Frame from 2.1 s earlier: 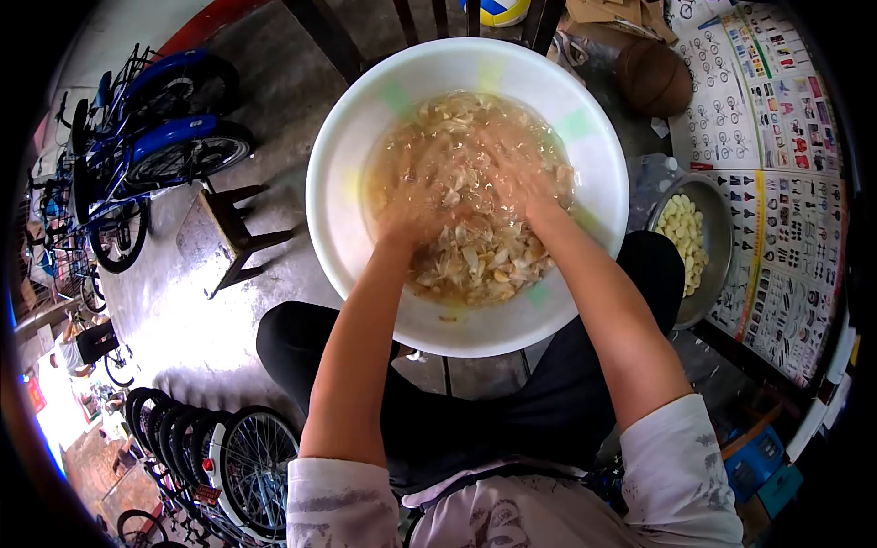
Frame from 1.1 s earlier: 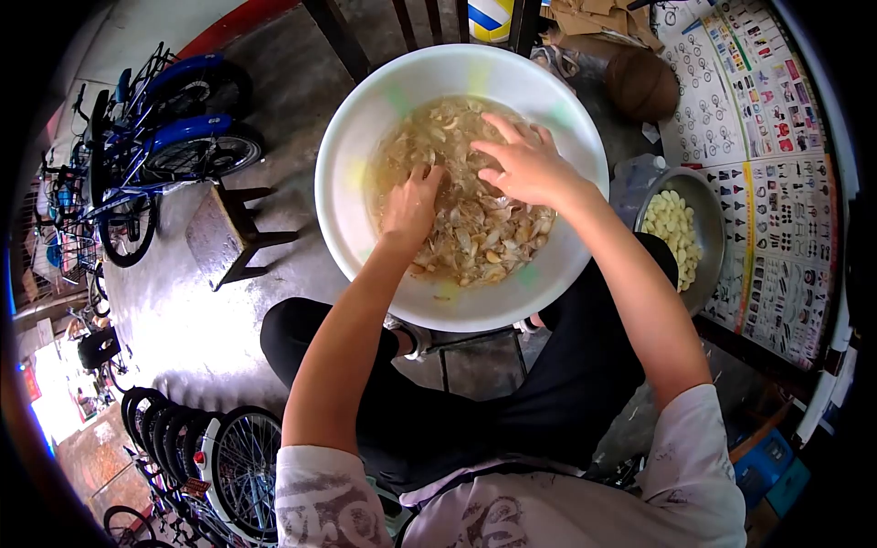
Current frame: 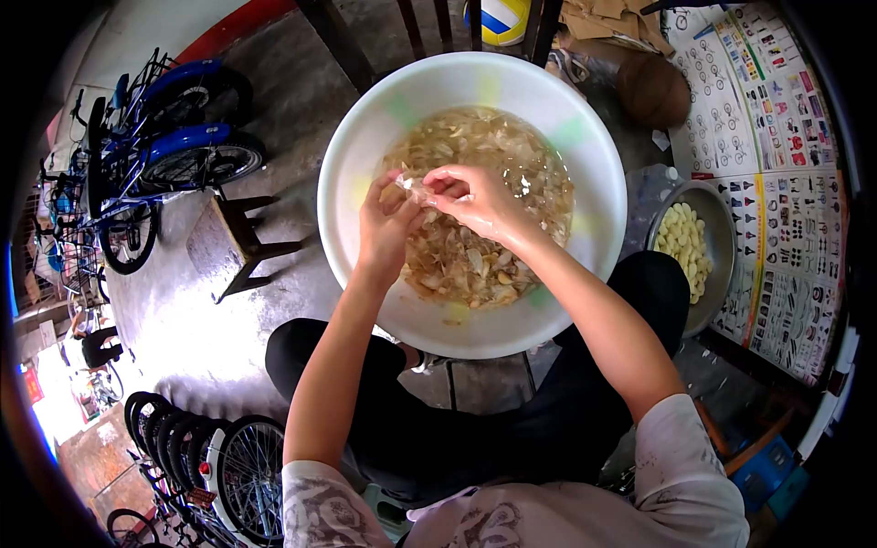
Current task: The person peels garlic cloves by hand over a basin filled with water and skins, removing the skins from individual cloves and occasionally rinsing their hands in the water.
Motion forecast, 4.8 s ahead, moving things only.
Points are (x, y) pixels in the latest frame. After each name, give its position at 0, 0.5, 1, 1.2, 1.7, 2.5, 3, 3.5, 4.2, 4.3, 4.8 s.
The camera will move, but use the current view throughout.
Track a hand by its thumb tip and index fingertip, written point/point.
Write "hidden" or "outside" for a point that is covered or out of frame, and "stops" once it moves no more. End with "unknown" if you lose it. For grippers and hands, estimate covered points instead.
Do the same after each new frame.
small pale garlic clove: (407, 184) (405, 183) (456, 166) (449, 171) hidden hidden hidden hidden hidden hidden hidden
garlic clove: hidden hidden hidden hidden (429, 181) (431, 188) (446, 196) (441, 201) (442, 202) (442, 200) (433, 192)
left hand: (419, 195)/(403, 174) (419, 193)/(405, 172) (411, 221)/(411, 184) (400, 199)/(409, 169) (419, 185)/(418, 160) (421, 195)/(436, 172) (439, 203)/(444, 189) (433, 207)/(438, 195) (424, 208)/(434, 196) (428, 209)/(435, 195) (422, 194)/(427, 186)
right hand: (428, 202)/(427, 186) (432, 200)/(438, 191) (460, 170)/(453, 156) (454, 179)/(449, 165) (457, 188)/(443, 171) (481, 173)/(468, 155) (459, 198)/(456, 186) (457, 202)/(455, 199) (455, 198)/(447, 190) (456, 195)/(448, 187) (447, 189)/(439, 179)

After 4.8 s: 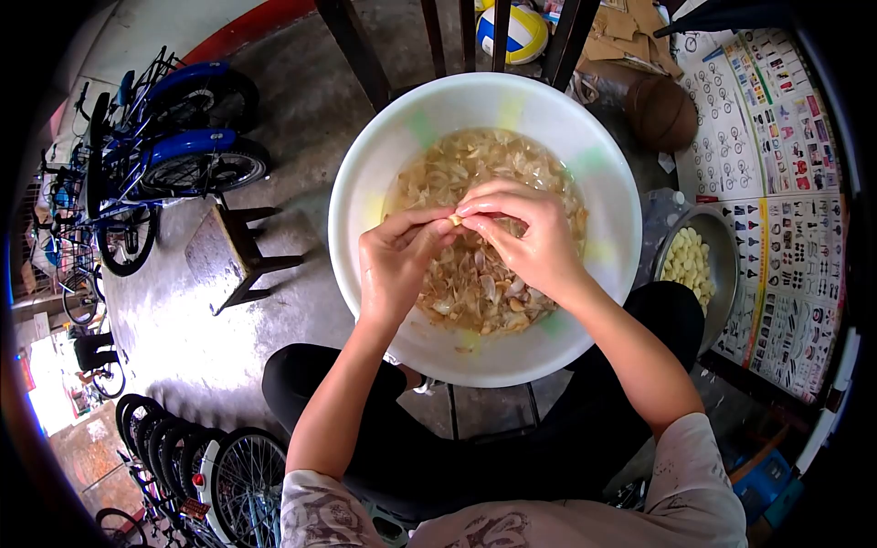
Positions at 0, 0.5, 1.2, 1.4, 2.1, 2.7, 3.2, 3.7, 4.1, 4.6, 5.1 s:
garlic clove: (455, 219) (469, 232) (461, 232) (462, 224) (445, 206) (461, 221) (457, 221) (444, 232) (452, 246) (445, 240) (448, 227)
left hand: (443, 221)/(447, 212) (445, 234)/(461, 226) (436, 233)/(451, 225) (445, 228)/(453, 213) (429, 204)/(442, 195) (460, 234)/(460, 215) (461, 238)/(456, 214) (462, 237)/(449, 214) (469, 262)/(454, 235) (453, 248)/(445, 226) (442, 228)/(440, 215)
right hand: (471, 217)/(463, 207) (475, 219)/(470, 210) (475, 230)/(467, 224) (477, 223)/(469, 217) (469, 224)/(460, 210) (473, 223)/(470, 212) (469, 227)/(469, 224) (470, 236)/(458, 208) (463, 250)/(458, 238) (461, 239)/(469, 233) (452, 239)/(453, 219)

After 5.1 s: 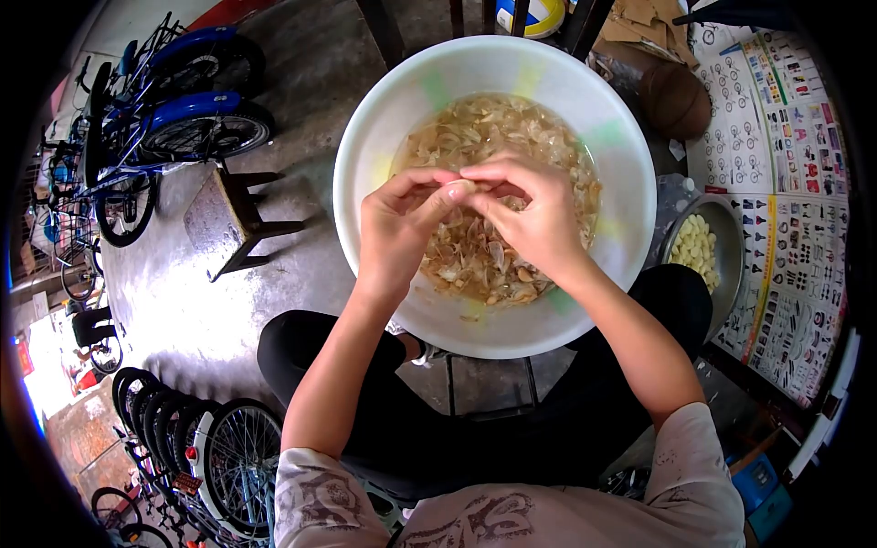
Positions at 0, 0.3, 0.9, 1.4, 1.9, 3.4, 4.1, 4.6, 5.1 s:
garlic clove: (462, 185) (442, 174) hidden hidden hidden hidden hidden hidden hidden
left hand: (456, 186)/(454, 174) (435, 174)/(436, 166) (441, 210)/(449, 204) (468, 173)/(470, 163) (459, 192)/(485, 146) (444, 170)/(445, 150) (517, 193)/(528, 165) (544, 222)/(550, 214) (521, 204)/(528, 179)
right hand: (466, 198)/(468, 177) (479, 187)/(482, 185) (499, 207)/(487, 198) (475, 180)/(472, 174) (473, 175)/(465, 170) (508, 139)/(501, 148) (484, 204)/(478, 179) (471, 209)/(470, 190) (497, 176)/(502, 173)

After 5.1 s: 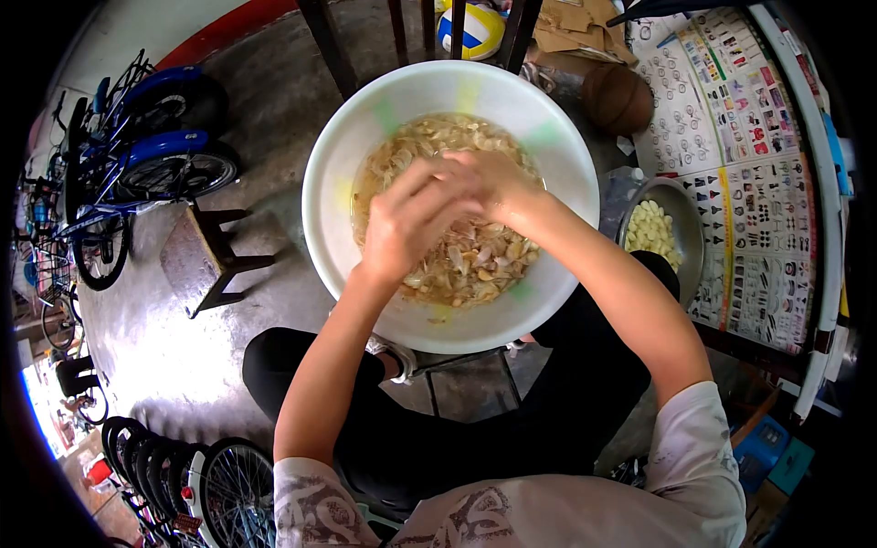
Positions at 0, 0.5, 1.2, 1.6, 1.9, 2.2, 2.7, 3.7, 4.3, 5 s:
left hand: (467, 203)/(469, 179) (450, 188)/(447, 173) (414, 199)/(417, 194) (416, 209)/(412, 201) (406, 204)/(415, 187) (409, 196)/(409, 186) (419, 195)/(413, 186) (430, 188)/(435, 174) (474, 277)/(476, 265) (460, 214)/(455, 202)
right hand: (447, 186)/(451, 184) (458, 194)/(449, 192) (482, 183)/(484, 182) (475, 179)/(475, 168) (469, 152)/(459, 157) (480, 193)/(479, 171) (478, 190)/(472, 192) (675, 219)/(667, 212) (484, 189)/(477, 187) (465, 208)/(457, 196)

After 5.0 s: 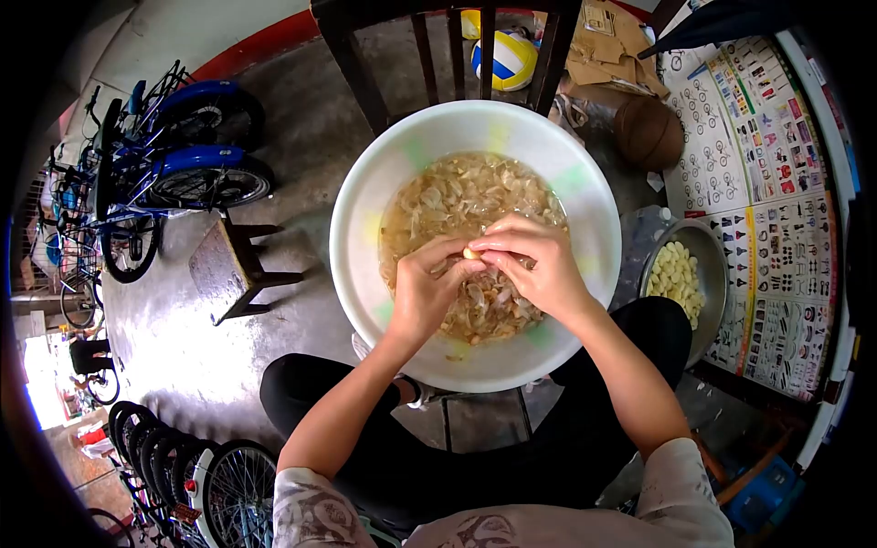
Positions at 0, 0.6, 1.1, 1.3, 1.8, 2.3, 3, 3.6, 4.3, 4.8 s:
garlic clove: (470, 253) (484, 274) (465, 242) (472, 248) (475, 256) (475, 252) (470, 247) (466, 262) (472, 259) (468, 251)
left hand: (482, 261)/(478, 249) (487, 292)/(490, 281) (463, 249)/(466, 223) (472, 261)/(472, 235) (468, 264)/(470, 246) (470, 256)/(470, 239) (464, 255)/(464, 236) (470, 267)/(467, 251) (468, 266)/(466, 251) (459, 252)/(458, 240)
right hand: (487, 256)/(480, 245) (494, 282)/(501, 275) (505, 245)/(499, 237) (488, 254)/(485, 243) (486, 250)/(485, 244) (489, 245)/(490, 242) (488, 249)/(485, 231) (480, 259)/(480, 253) (482, 253)/(475, 242) (478, 259)/(475, 243)

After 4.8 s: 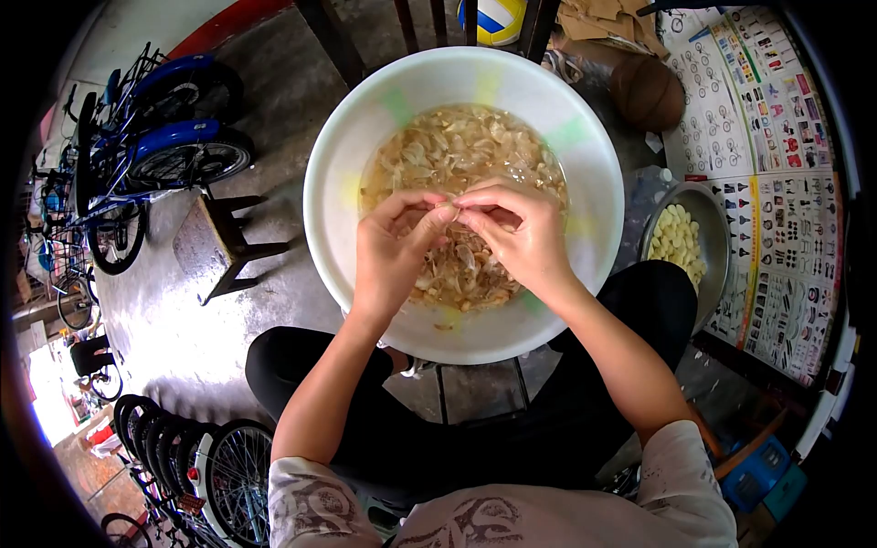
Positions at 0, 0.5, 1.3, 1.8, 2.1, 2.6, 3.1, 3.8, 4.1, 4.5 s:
garlic clove: (452, 210) (451, 220) (414, 185) hidden hidden hidden hidden hidden hidden hidden
left hand: (443, 210)/(441, 197) (452, 228)/(442, 221) (403, 191)/(411, 188) (439, 212)/(441, 209) (440, 229)/(439, 230) (441, 203)/(445, 186) (445, 210)/(443, 194) (440, 207)/(450, 194) (430, 204)/(438, 197) (439, 200)/(436, 192)
right hand: (465, 218)/(460, 200) (469, 214)/(470, 209) (466, 238)/(456, 225) (482, 196)/(476, 192) (479, 207)/(473, 205) (461, 214)/(458, 193) (469, 194)/(467, 176) (463, 204)/(451, 195) (468, 201)/(450, 189) (476, 192)/(459, 186)

